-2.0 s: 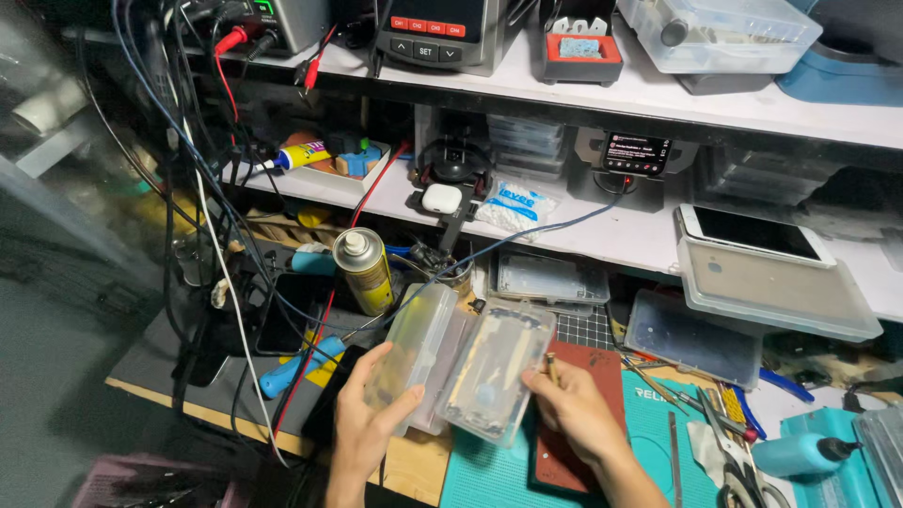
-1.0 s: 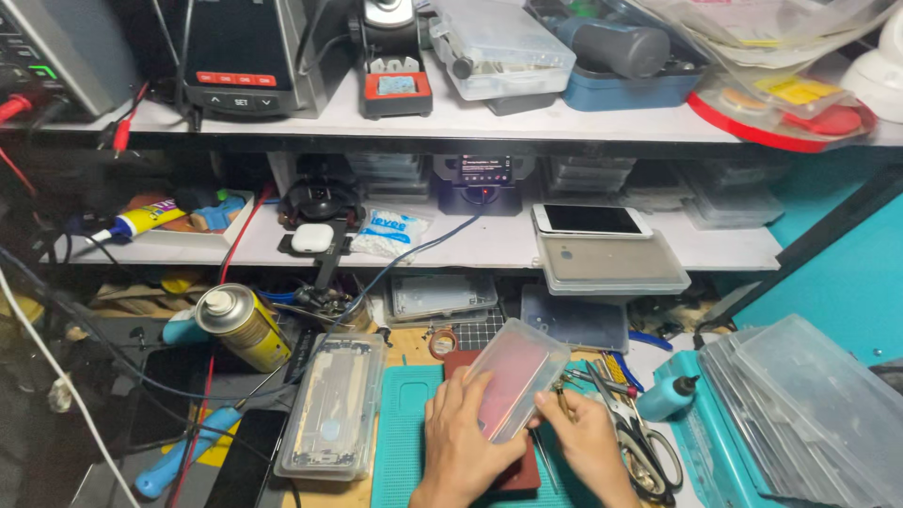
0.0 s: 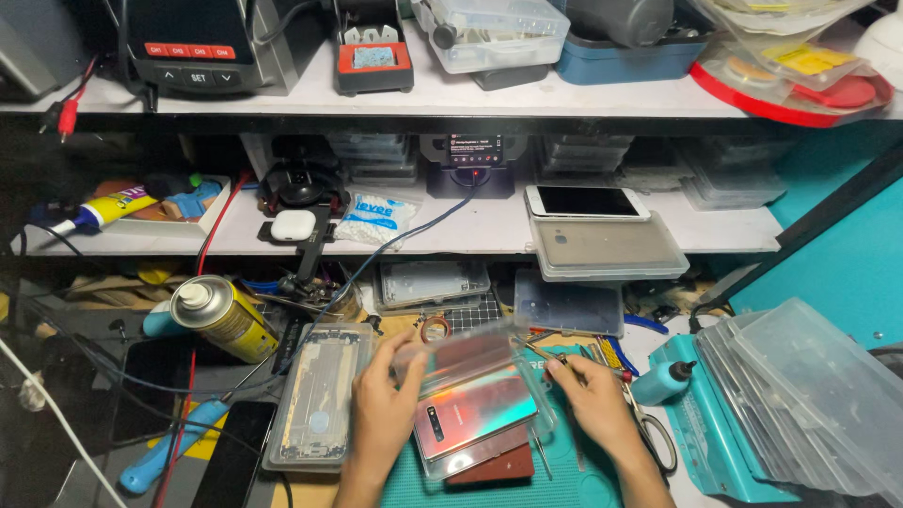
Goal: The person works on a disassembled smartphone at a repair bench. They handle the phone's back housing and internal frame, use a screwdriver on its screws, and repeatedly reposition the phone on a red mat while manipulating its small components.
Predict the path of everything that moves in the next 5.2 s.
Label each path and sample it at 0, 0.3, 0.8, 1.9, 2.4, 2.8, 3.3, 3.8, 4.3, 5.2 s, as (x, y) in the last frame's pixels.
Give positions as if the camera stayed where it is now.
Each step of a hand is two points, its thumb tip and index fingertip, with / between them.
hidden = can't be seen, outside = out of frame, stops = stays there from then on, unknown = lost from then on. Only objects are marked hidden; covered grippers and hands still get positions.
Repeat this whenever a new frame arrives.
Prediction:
clear hinged plastic phone box: (473, 395) (477, 382) (477, 359) stops
smartphone body with exposed internals: (477, 412) (477, 413) (479, 391) (493, 386) (492, 374) (489, 367) (494, 364) (458, 376) (457, 371) (449, 362)
iridescent phone back cover with black inner side: (477, 409) (477, 412) (479, 390) (493, 381) (492, 368) (490, 361) (499, 355) (463, 369) (464, 365) (491, 342)
brass precision screwdriver: (553, 358) (552, 374) (556, 365) (543, 383) (529, 381) (556, 380) (568, 377) (525, 399) (516, 388) (547, 370)
left hand: (424, 361)/(411, 333) (419, 359)/(384, 327) (440, 357)/(404, 315) (482, 404)/(475, 380) (471, 386)/(473, 361) (473, 387)/(405, 338) (482, 413)/(422, 355) (469, 383)/(452, 352) (466, 390)/(459, 356) (436, 372)/(457, 352)
right hand: (550, 366)/(558, 387) (535, 381)/(532, 375) (537, 370)/(541, 356) (520, 395)/(529, 365) (533, 378)/(523, 363) (532, 375)/(537, 361) (539, 375)/(544, 362) (500, 407)/(506, 390) (493, 412)/(483, 385) (526, 372)/(526, 372)

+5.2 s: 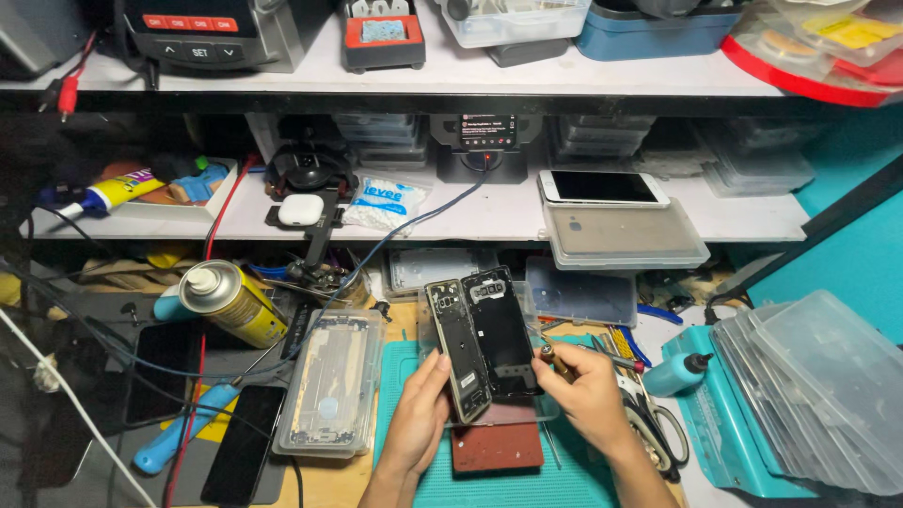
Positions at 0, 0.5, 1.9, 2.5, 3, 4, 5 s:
clear hinged plastic phone box: (487, 353) (487, 353) (487, 353) (489, 346) (488, 335) (468, 297) (468, 297)
smartphone body with exposed internals: (459, 350) (417, 347) (464, 340) (513, 328) (545, 323) (505, 391) (490, 393)
iridescent phone back cover with black inner side: (501, 333) (512, 312) (476, 302) (476, 302) (474, 291) (460, 271) (460, 271)
brass precision screwdriver: (557, 364) (572, 327) (529, 335) (579, 314) (613, 319) (557, 349) (557, 333)
left hand: (444, 360)/(466, 341) (385, 354)/(425, 331) (444, 360)/(449, 333) (436, 375)/(406, 342) (431, 334)/(436, 324) (510, 406)/(490, 358) (515, 430)/(486, 354)
right hand: (536, 364)/(536, 364) (557, 326)/(555, 333) (512, 351)/(505, 345) (564, 325)/(550, 320) (597, 327)/(582, 319) (542, 362)/(540, 365) (545, 345)/(548, 315)

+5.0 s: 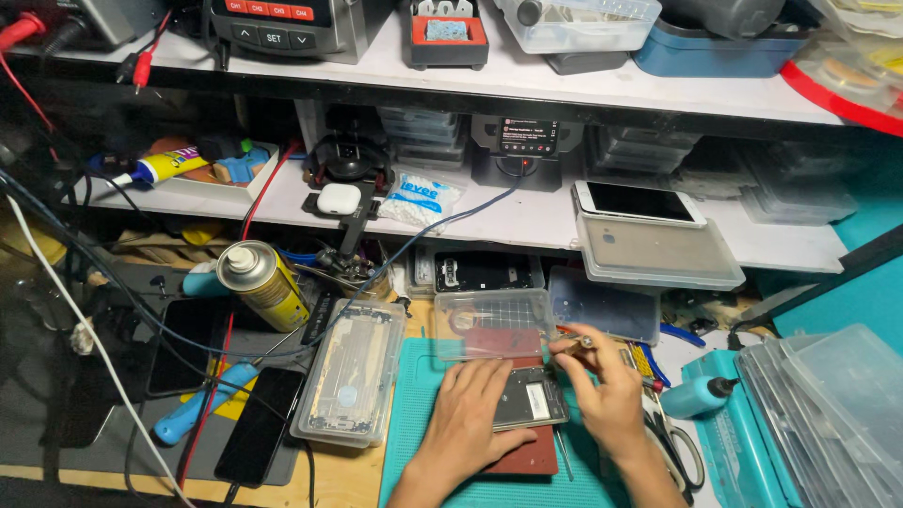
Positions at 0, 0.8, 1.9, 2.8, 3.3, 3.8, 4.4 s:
smartphone body with exposed internals: (508, 399) (491, 403) stops
brass precision screwdriver: (578, 346) (563, 351) (541, 356) (533, 358) (541, 352) (543, 353) (547, 347)
left hand: (530, 438)/(506, 361) (523, 438)/(521, 357) (535, 404)/(522, 352) (533, 390)/(526, 364) (534, 388)/(527, 360) (530, 392)/(529, 367) (510, 407)/(506, 386)
right hand: (566, 356)/(571, 328) (556, 364)/(563, 322) (535, 366)/(538, 328) (533, 365)/(527, 329) (537, 359)/(536, 325) (532, 366)/(538, 323) (533, 365)/(544, 317)

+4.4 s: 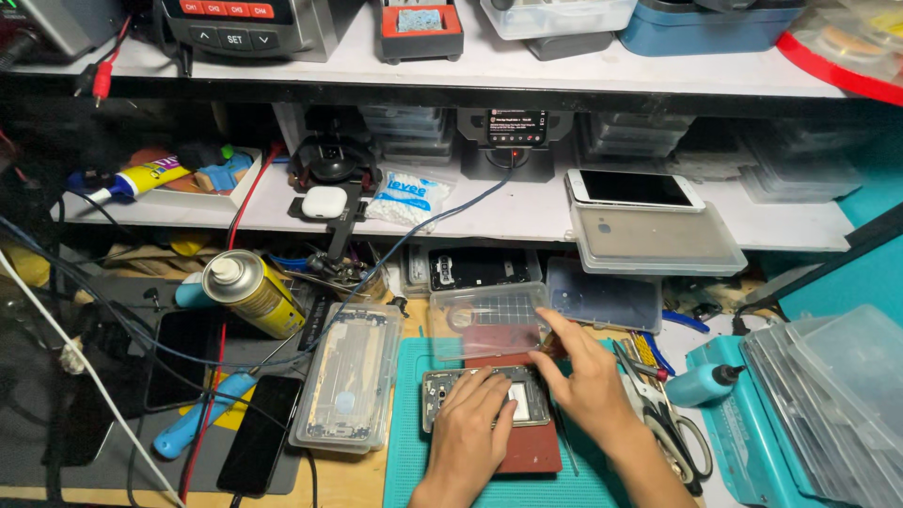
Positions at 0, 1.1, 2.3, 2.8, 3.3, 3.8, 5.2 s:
brass precision screwdriver: (546, 340) (542, 341) (527, 344) (515, 347) (515, 352) stops
left hand: (512, 403)/(507, 382) (529, 404)/(526, 375) (496, 395)/(494, 383) (495, 397)/(494, 382) (498, 384)/(494, 376) (496, 372)/(491, 370) (489, 382)/(486, 367)
right hand: (533, 359)/(542, 310) (539, 359)/(543, 307) (516, 358)/(522, 311) (509, 361)/(513, 317) (503, 361)/(506, 318) (497, 357)/(498, 324) (500, 359)/(495, 322)

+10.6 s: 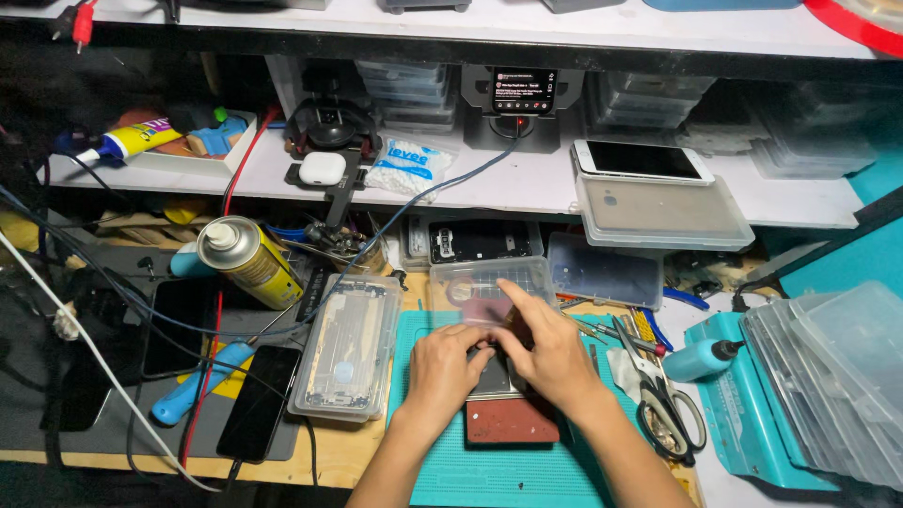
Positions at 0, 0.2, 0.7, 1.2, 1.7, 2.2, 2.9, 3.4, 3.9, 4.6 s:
brass precision screwdriver: (514, 320) (513, 319) (540, 267) (541, 276) (535, 326) (526, 332) (505, 347) (513, 337) stops
left hand: (490, 352)/(488, 335) (485, 352)/(487, 333) (461, 354)/(461, 340) (484, 361)/(484, 343) (490, 365)/(492, 355) (489, 365)/(493, 354) (490, 364)/(492, 355) (489, 362)/(491, 357) (495, 355)/(494, 345) (498, 358)/(495, 346)
right hand: (499, 334)/(503, 281) (502, 333)/(505, 280) (525, 282)/(523, 272) (529, 290)/(532, 282) (527, 337)/(540, 289) (519, 345)/(525, 301) (503, 349)/(495, 318) (506, 340)/(503, 303) (503, 341)/(496, 302) (503, 337)/(494, 297)

